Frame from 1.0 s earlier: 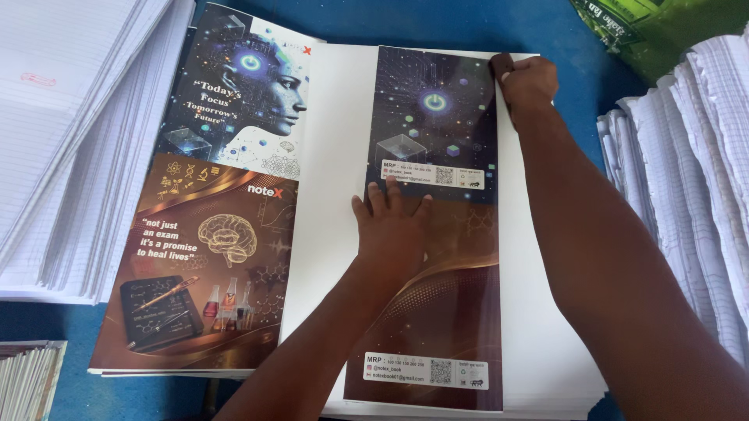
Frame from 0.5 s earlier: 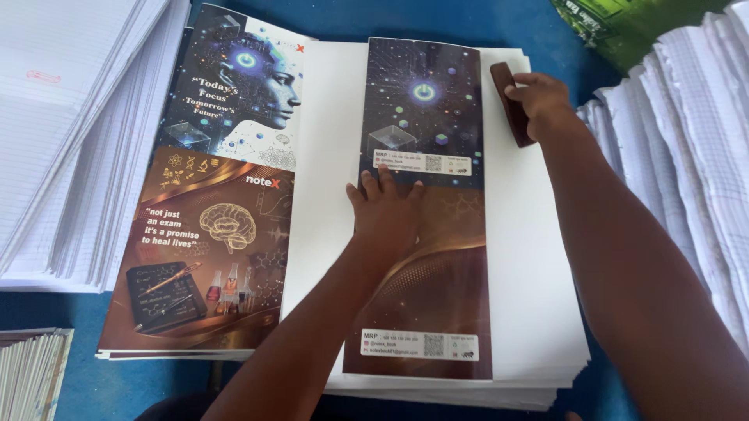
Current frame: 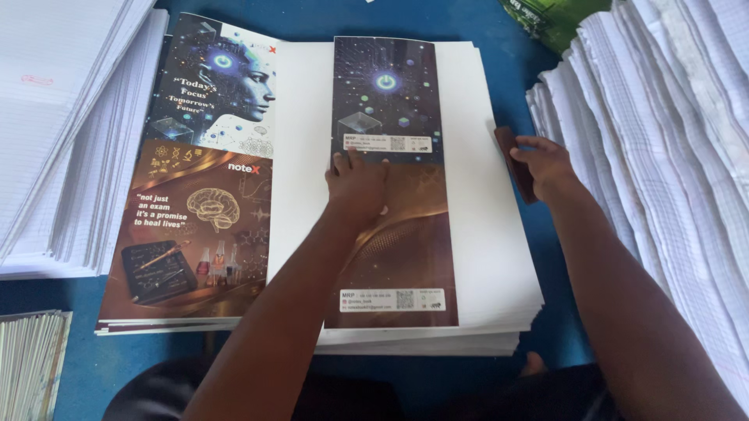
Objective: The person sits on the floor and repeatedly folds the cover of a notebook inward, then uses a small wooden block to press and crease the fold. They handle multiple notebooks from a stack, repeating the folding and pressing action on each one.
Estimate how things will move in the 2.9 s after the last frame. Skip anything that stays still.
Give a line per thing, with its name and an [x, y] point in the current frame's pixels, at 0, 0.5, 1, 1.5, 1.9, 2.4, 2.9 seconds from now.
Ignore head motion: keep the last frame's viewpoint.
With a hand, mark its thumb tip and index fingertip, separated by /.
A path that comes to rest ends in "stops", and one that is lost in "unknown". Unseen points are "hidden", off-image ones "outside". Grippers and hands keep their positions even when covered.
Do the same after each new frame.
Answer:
small dark wooden block: [515, 164] [526, 205] [531, 210] stops
folded blue and brown notebook cover: [389, 173] [389, 173] [389, 173] [389, 176] [386, 178] [378, 181] [348, 191]
left hand: [385, 211]/[386, 159] [384, 213]/[382, 164] [384, 211]/[376, 164] [383, 204]/[374, 163] [445, 229]/[400, 177] [444, 257]/[414, 196] [398, 242]/[366, 188]
right hand: [512, 152]/[515, 140] [533, 196]/[533, 183] [471, 202]/[484, 190] [438, 207]/[440, 203] [438, 205]/[431, 193] [438, 196]/[423, 192] [408, 226]/[407, 223]

